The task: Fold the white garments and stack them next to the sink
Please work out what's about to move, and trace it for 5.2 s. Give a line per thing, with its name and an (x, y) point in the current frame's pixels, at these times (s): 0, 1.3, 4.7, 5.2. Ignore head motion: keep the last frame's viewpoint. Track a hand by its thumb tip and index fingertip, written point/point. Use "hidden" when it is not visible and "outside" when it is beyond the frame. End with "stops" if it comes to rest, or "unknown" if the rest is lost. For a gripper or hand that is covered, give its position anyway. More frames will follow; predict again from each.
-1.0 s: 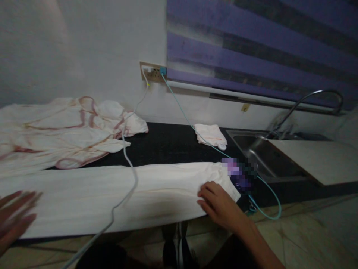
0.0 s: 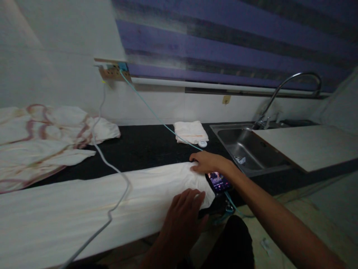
white pants with pink trim: (106, 211) (110, 209) (99, 210) (97, 209)
left hand: (200, 216)/(205, 196) (191, 193)/(190, 189) unknown
right hand: (194, 167)/(191, 161) (191, 170)/(186, 171) (129, 200)/(137, 178) (128, 201)/(135, 182)

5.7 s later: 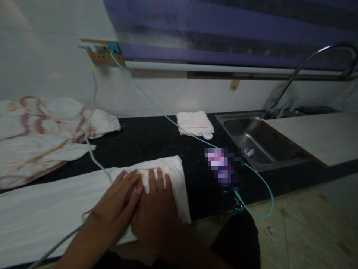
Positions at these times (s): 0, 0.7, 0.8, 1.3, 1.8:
white pants with pink trim: (98, 205) (119, 203) (117, 204) (114, 206) (116, 203)
right hand: (130, 205)/(140, 177) (167, 197)/(170, 176) (168, 198)/(170, 176) (174, 194)/(174, 177) (210, 229)/(208, 210)

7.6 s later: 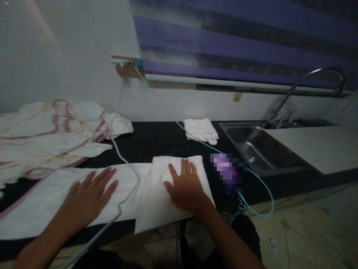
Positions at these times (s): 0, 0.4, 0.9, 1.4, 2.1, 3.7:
white pants with pink trim: (126, 194) (126, 195) (137, 192) (139, 192) stops
left hand: (100, 191)/(114, 183) (135, 209)/(139, 184) (195, 230)/(195, 198) (202, 215)/(201, 186) (205, 213)/(202, 185) (185, 215)/(202, 187)
right hand: (165, 184)/(170, 165) (167, 178)/(172, 162) (209, 201)/(206, 190) (213, 196)/(204, 193) (211, 188)/(205, 184) (209, 179)/(202, 175)

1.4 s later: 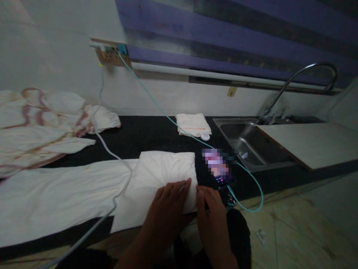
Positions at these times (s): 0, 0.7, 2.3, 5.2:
white pants with pink trim: (120, 191) (121, 191) (121, 192) (156, 179)
left hand: (191, 213)/(190, 183) (194, 211)/(192, 182) (173, 214)/(191, 184) unknown
right hand: (201, 193)/(193, 190) (199, 186)/(195, 181) (198, 175)/(191, 172) (150, 183)/(167, 159)

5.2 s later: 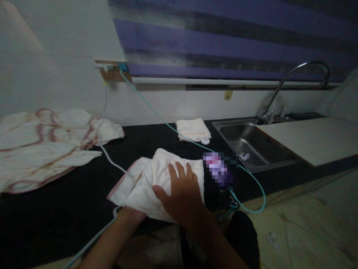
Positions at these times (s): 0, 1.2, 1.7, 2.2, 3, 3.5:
white pants with pink trim: (159, 185) (157, 186) (159, 187) (164, 187) (171, 194) (170, 200)
right hand: (154, 189)/(169, 166) (149, 191)/(158, 169) (148, 193)/(156, 172) (151, 199)/(154, 181) (160, 199)/(156, 195) (158, 244)/(150, 221)

